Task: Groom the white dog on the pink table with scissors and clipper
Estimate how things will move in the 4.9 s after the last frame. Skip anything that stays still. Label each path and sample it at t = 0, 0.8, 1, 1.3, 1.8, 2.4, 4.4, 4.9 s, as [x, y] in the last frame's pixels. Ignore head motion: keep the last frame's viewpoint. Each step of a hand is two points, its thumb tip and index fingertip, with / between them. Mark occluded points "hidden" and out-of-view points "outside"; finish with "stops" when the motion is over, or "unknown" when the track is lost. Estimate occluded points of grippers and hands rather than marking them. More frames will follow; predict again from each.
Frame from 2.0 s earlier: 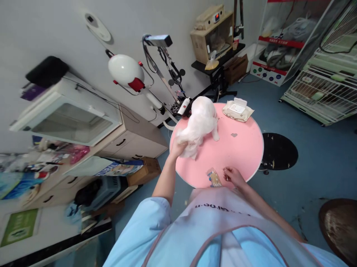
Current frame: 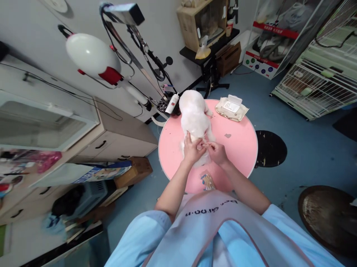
left hand: [205, 147]/[202, 140] [203, 149]/[200, 139] [204, 150]/[200, 139] [203, 150]/[202, 139] [205, 151]/[202, 139] [205, 150]/[203, 138] [198, 156]/[198, 139] [198, 154]/[199, 138]
right hand: [207, 144]/[204, 145] [204, 149]/[199, 146] [205, 151]/[200, 149] [202, 147]/[199, 149] [208, 150]/[203, 147] [205, 145]/[200, 146] unknown

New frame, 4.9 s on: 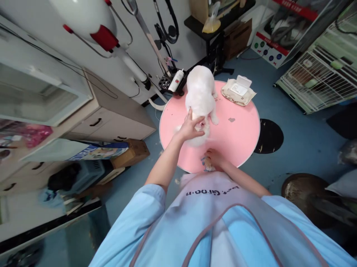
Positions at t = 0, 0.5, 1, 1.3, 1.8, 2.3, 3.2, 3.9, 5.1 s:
cotton swab: hidden hidden [216, 151] [211, 132] [201, 125] [201, 125] [207, 126] [203, 126] [208, 131]
right hand: [204, 158]/[203, 158] [208, 157]/[209, 160] [221, 155]/[218, 156] [211, 134]/[207, 132] [201, 129]/[198, 129] [203, 131]/[197, 129] [211, 122]/[211, 126] [205, 127]/[200, 127] [213, 130]/[212, 130]

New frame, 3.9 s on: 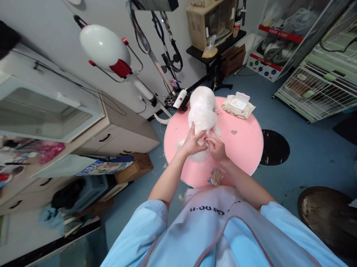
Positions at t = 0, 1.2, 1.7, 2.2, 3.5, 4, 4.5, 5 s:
left hand: [206, 147]/[206, 131] [205, 149]/[204, 131] [205, 148]/[206, 129] [200, 137]/[198, 133] [202, 141]/[200, 125] [199, 139]/[198, 123] [195, 139]/[194, 123] [196, 140]/[195, 124]
right hand: [209, 140]/[204, 140] [217, 143]/[216, 143] [247, 143]/[247, 141] [198, 143]/[199, 138] unknown

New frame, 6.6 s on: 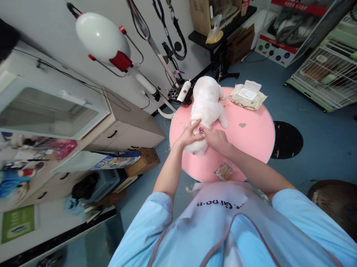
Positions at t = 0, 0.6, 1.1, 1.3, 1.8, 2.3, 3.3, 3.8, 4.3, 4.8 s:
cotton swab: [202, 131] [204, 133] [203, 132] [204, 131] [205, 132] [204, 131] [205, 132] [223, 145] hidden hidden
right hand: [205, 133]/[203, 129] [207, 135]/[207, 132] [205, 132]/[203, 129] [207, 130]/[205, 131] [208, 133]/[208, 131] [206, 130]/[205, 131] [207, 131]/[207, 134] [221, 144]/[226, 149] [290, 153]/[280, 157] [237, 164]/[237, 167]

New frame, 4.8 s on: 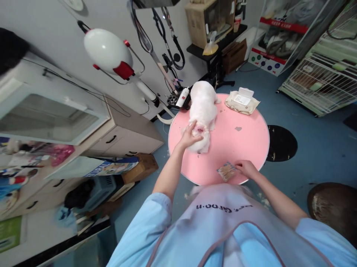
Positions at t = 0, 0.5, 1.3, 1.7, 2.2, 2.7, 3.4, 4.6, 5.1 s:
cotton swab: [234, 165] [205, 128] [198, 127] [198, 127] [199, 127] [199, 128] [200, 131] [199, 129] [198, 127]
right hand: [235, 166]/[234, 170] [212, 128]/[209, 128] [200, 128]/[202, 130] [201, 129]/[201, 129] [200, 128]/[199, 129] [201, 130]/[198, 131] [204, 136]/[199, 136] [201, 134]/[199, 133] [201, 132]/[197, 130]

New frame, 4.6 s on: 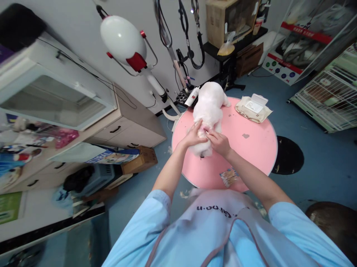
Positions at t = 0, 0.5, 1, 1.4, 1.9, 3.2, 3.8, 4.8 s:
small bag of cotton swabs: [229, 177] [229, 177] [229, 177] [229, 177] [229, 177] [229, 177] [237, 188] hidden
left hand: [207, 140]/[203, 119] [207, 139]/[203, 119] [209, 143]/[204, 123] [209, 144]/[206, 125] [209, 141]/[206, 122] [189, 120]/[191, 114] [234, 179]/[236, 181] outside
right hand: [208, 137]/[205, 136] [209, 135]/[204, 133] [214, 137]/[209, 137] [212, 137]/[209, 137] [212, 136]/[207, 132] [250, 173]/[252, 172] [243, 190]/[242, 188] outside

